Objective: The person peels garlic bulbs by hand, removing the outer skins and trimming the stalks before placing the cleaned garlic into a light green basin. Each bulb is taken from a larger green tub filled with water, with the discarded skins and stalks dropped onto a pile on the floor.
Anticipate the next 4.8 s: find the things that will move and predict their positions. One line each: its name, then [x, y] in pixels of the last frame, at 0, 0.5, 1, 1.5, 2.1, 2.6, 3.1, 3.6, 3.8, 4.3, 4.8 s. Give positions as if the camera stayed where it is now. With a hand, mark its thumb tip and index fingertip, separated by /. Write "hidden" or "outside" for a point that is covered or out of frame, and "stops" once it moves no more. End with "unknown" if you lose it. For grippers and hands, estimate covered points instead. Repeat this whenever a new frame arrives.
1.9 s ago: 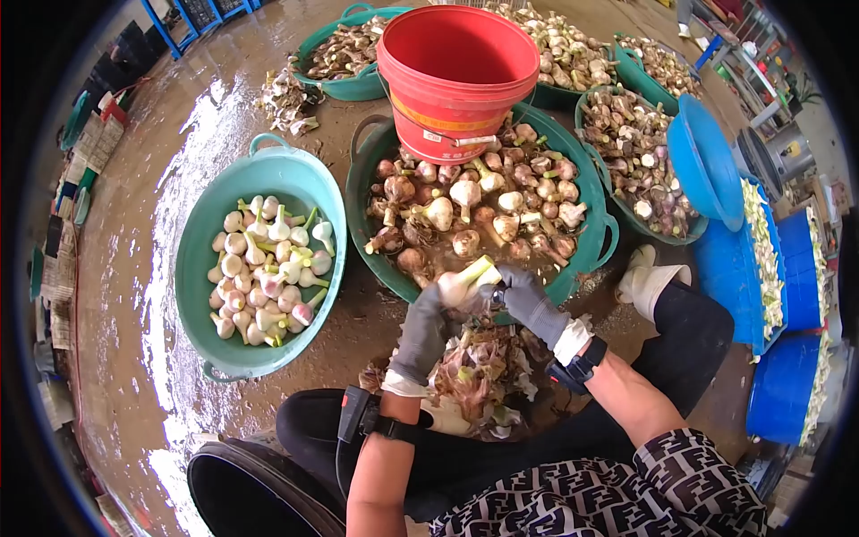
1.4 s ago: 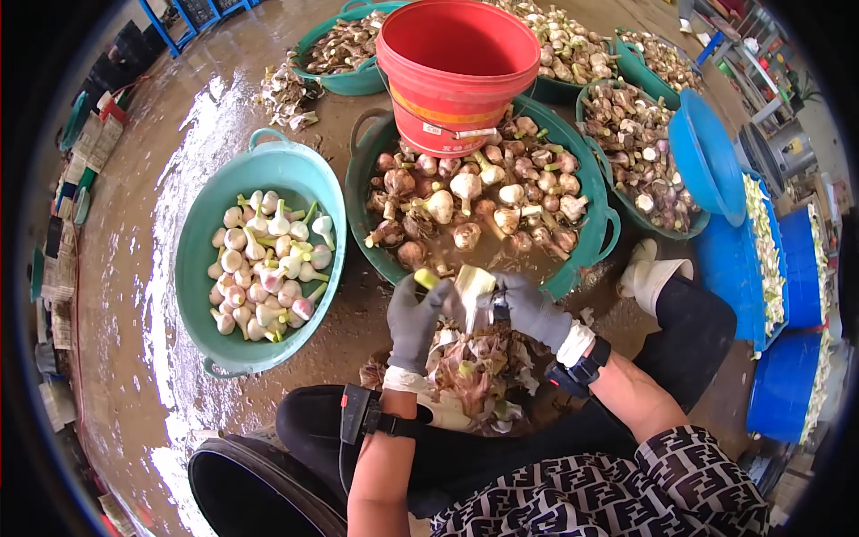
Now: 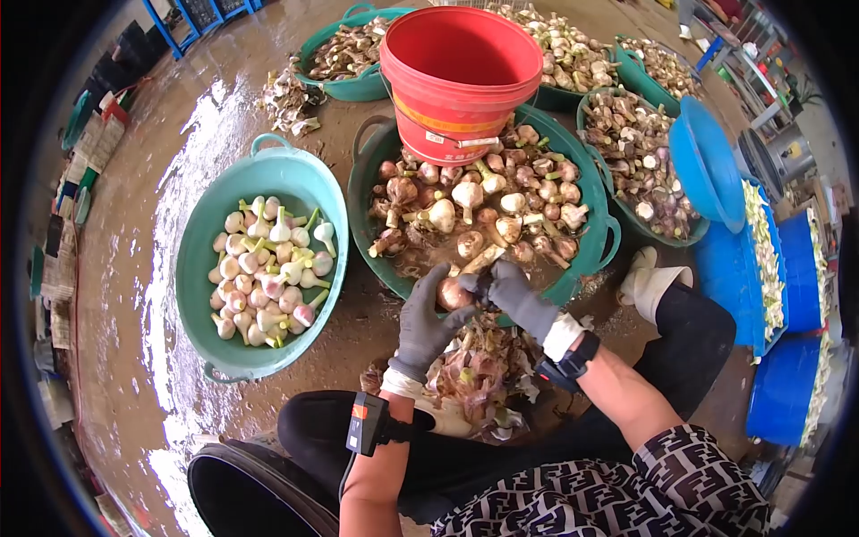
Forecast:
garlic bulb with stalk: [455, 293] [458, 298] [453, 286] [448, 303] [231, 256] hidden hidden hidden hidden hidden hidden
garlic bulb with stalk: [470, 244] [470, 244] [470, 244] [470, 244] [470, 244] [448, 260] [465, 292] [454, 295] [454, 279] [454, 289] [272, 243]
small knife: hidden [493, 289] [491, 296] [493, 307] hidden hidden [488, 306] hidden hidden hidden hidden
left hand: [475, 310]/[441, 265] [456, 300]/[456, 282] [434, 281]/[441, 272] [444, 283]/[432, 282] [268, 294]/[287, 251] [416, 279]/[399, 253] [480, 315]/[454, 261] [435, 280]/[458, 276] [422, 269]/[448, 270] [433, 280]/[435, 280] [272, 276]/[295, 242]
right hand: [462, 277]/[471, 285] [474, 282]/[481, 289] [477, 290]/[475, 280] [481, 297]/[479, 293] [527, 329]/[518, 309] [472, 263]/[472, 255] [464, 280]/[480, 296] [482, 293]/[484, 289] [481, 295]/[489, 276] [484, 304]/[474, 312] [533, 359]/[534, 351]

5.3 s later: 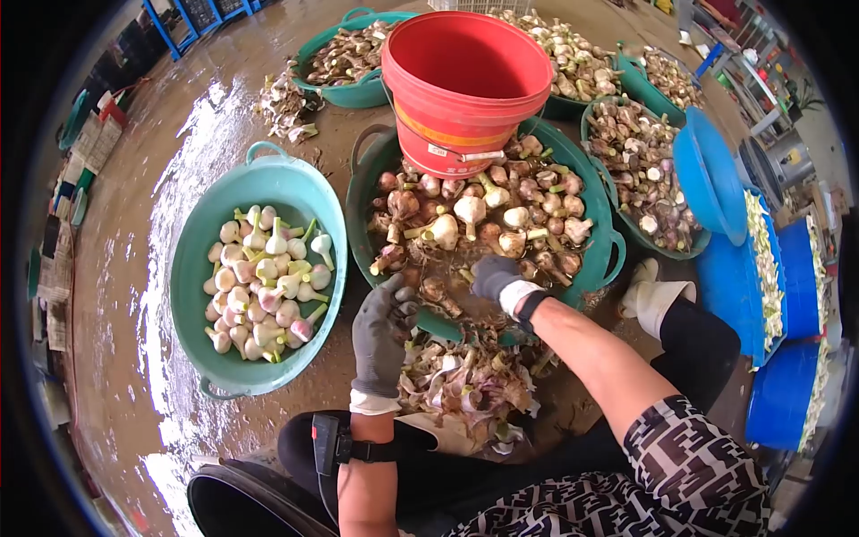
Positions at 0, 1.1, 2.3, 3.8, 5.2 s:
garlic bulb with stalk: hidden [451, 330] [235, 300] hidden hidden
garlic bulb with stalk: hidden [460, 288] [460, 288] [440, 323] [284, 321]
left hand: [380, 289]/[398, 279] [427, 305]/[451, 301] [305, 315]/[316, 282] [408, 306]/[444, 310] [331, 312]/[357, 282]
right hand: [475, 286]/[481, 278] [479, 326]/[478, 314] [485, 323]/[485, 306] [477, 322]/[482, 315] [484, 293]/[498, 284]

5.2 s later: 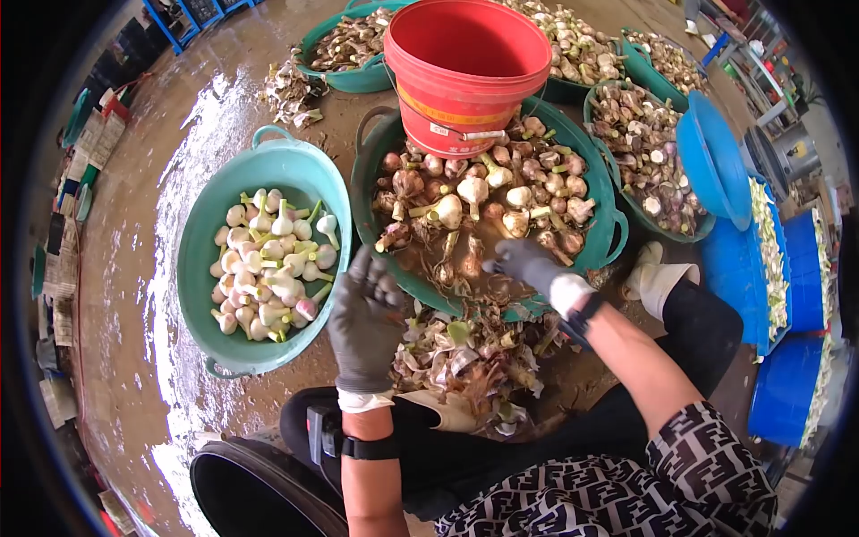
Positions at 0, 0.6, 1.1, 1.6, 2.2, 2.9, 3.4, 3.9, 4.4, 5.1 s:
garlic bulb with stalk: [470, 264] [459, 289] [450, 295] [444, 291] [296, 224] hidden hidden hidden hidden hidden
garlic bulb with stalk: hidden hidden hidden hidden hidden hidden [455, 280] [461, 279] [470, 286] [405, 299]
left hand: [333, 279]/[359, 251] [476, 313]/[445, 265] [420, 285]/[450, 280] [408, 278]/[429, 276] [281, 241]/[293, 228] [252, 263]/[243, 264] [244, 263]/[248, 261] [229, 284]/[231, 282] [246, 279]/[246, 280] [370, 285]/[374, 278]
right hand: [487, 268]/[501, 260] [462, 275]/[472, 277] [473, 291]/[472, 279] [480, 296]/[476, 286] [517, 287]/[503, 273] [461, 274]/[449, 257] [469, 273]/[466, 266] [470, 267]/[470, 264] [478, 264]/[477, 259] [432, 319]/[424, 299]

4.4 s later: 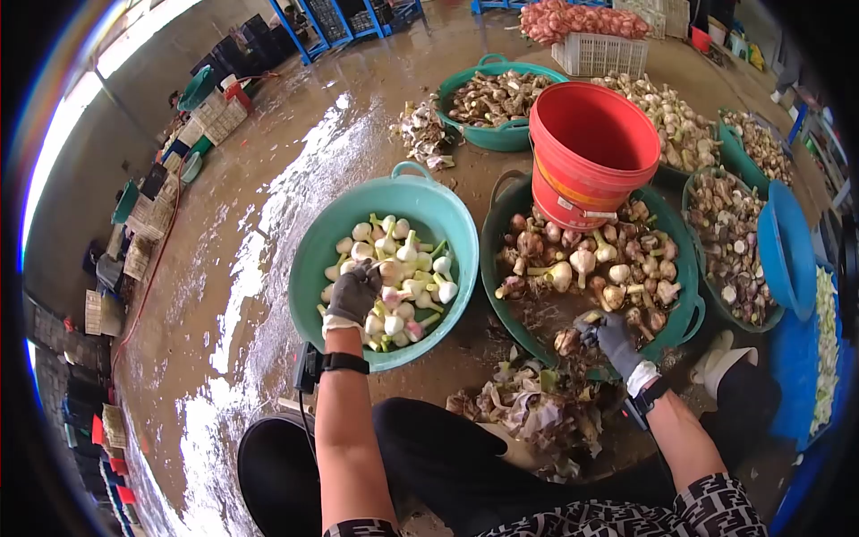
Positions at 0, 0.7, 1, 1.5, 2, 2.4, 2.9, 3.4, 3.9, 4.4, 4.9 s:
garlic bulb with stalk: [568, 341] [519, 337] [543, 350] [547, 353] [544, 350] [545, 353] [551, 357] [559, 358] [559, 370] [563, 373] [489, 315]
garlic bulb with stalk: hidden hidden [586, 395] [593, 397] [584, 409] [580, 410] [593, 411] [612, 409] [617, 415] [621, 414] [599, 395]
left hand: [373, 288]/[373, 289] [501, 318]/[506, 313] [512, 335]/[502, 323] [505, 326]/[512, 330] [557, 352]/[545, 330] [531, 333]/[528, 328] [539, 347]/[531, 346] [503, 351]/[500, 336] [507, 343]/[505, 340] [515, 355]/[506, 351] [500, 317]/[514, 315]
right hand: [578, 323]/[579, 319] [532, 361]/[529, 344] [554, 370]/[559, 361] [557, 379]/[560, 363] [552, 378]/[548, 376] [551, 378]/[553, 377] [555, 381]/[561, 383] [581, 382]/[567, 387] [578, 391]/[572, 402] [584, 392]/[573, 398] [577, 339]/[562, 367]

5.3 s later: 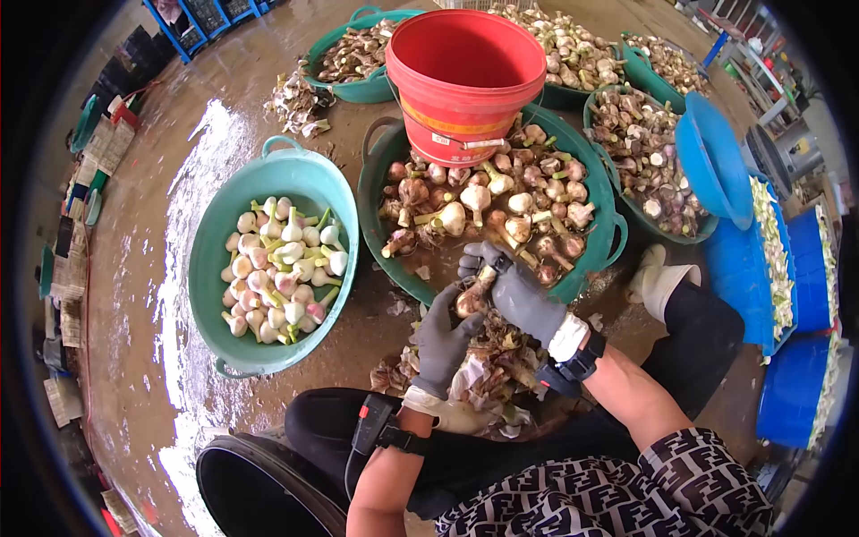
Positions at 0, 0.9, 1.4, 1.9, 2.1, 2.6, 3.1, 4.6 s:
garlic bulb with stalk: [472, 301] [454, 310] [453, 301] [235, 461] hidden hidden hidden hidden
garlic bulb with stalk: hidden [546, 274] [546, 274] [546, 274] [545, 271] [492, 295] [489, 297] [454, 312]
left hand: [485, 316]/[456, 287] [428, 296]/[458, 295] [428, 292]/[425, 287] [229, 401]/[228, 393] [218, 391]/[224, 360] [492, 309]/[474, 272] [488, 311]/[477, 284] [411, 318]/[418, 291]
right hand: [487, 247]/[471, 256] [476, 310]/[488, 305] [480, 308]/[475, 304] [526, 343]/[520, 332] [538, 276]/[542, 262] [492, 283]/[499, 283] [482, 285]/[489, 296] [523, 332]/[516, 315]

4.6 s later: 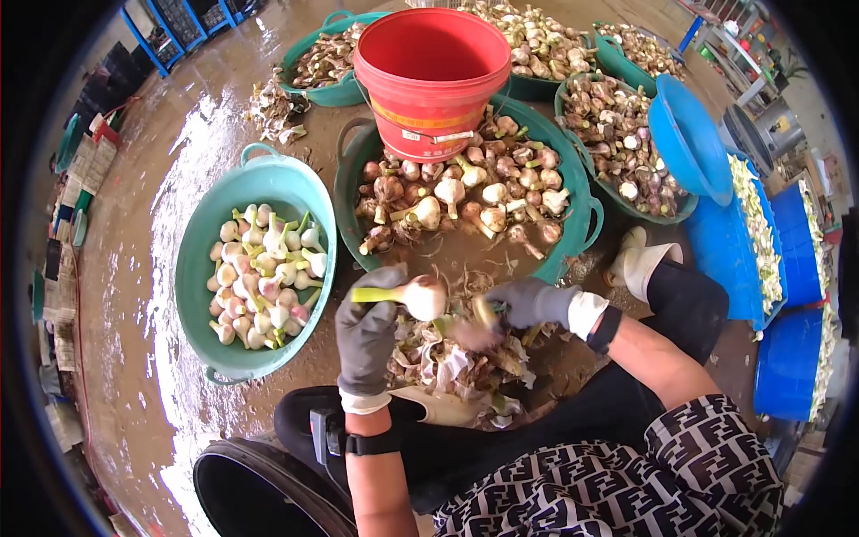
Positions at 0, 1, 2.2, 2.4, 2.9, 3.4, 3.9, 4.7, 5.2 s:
garlic bulb with stalk: [518, 235] [455, 290] [435, 300] [411, 300] hidden hidden hidden hidden hidden
garlic bulb with stalk: hidden hidden hidden hidden hidden hidden [441, 293] [427, 291] [417, 298]
small knife: hidden [478, 295] hidden hidden hidden hidden hidden [459, 296] hidden
left hand: [384, 306]/[390, 281] [472, 304]/[445, 258] [422, 288]/[423, 278] [379, 295]/[383, 264] [307, 267]/[327, 237] [391, 249]/[383, 244] [450, 298]/[426, 267] [401, 285]/[420, 284] [418, 297]/[405, 283]
right hand: [502, 318]/[495, 303] [454, 272]/[461, 276] [486, 272]/[478, 269] [498, 261]/[493, 261] [446, 300]/[441, 284] [512, 293]/[491, 280] [442, 289]/[451, 276] [439, 289]/[447, 286] [453, 293]/[453, 288]

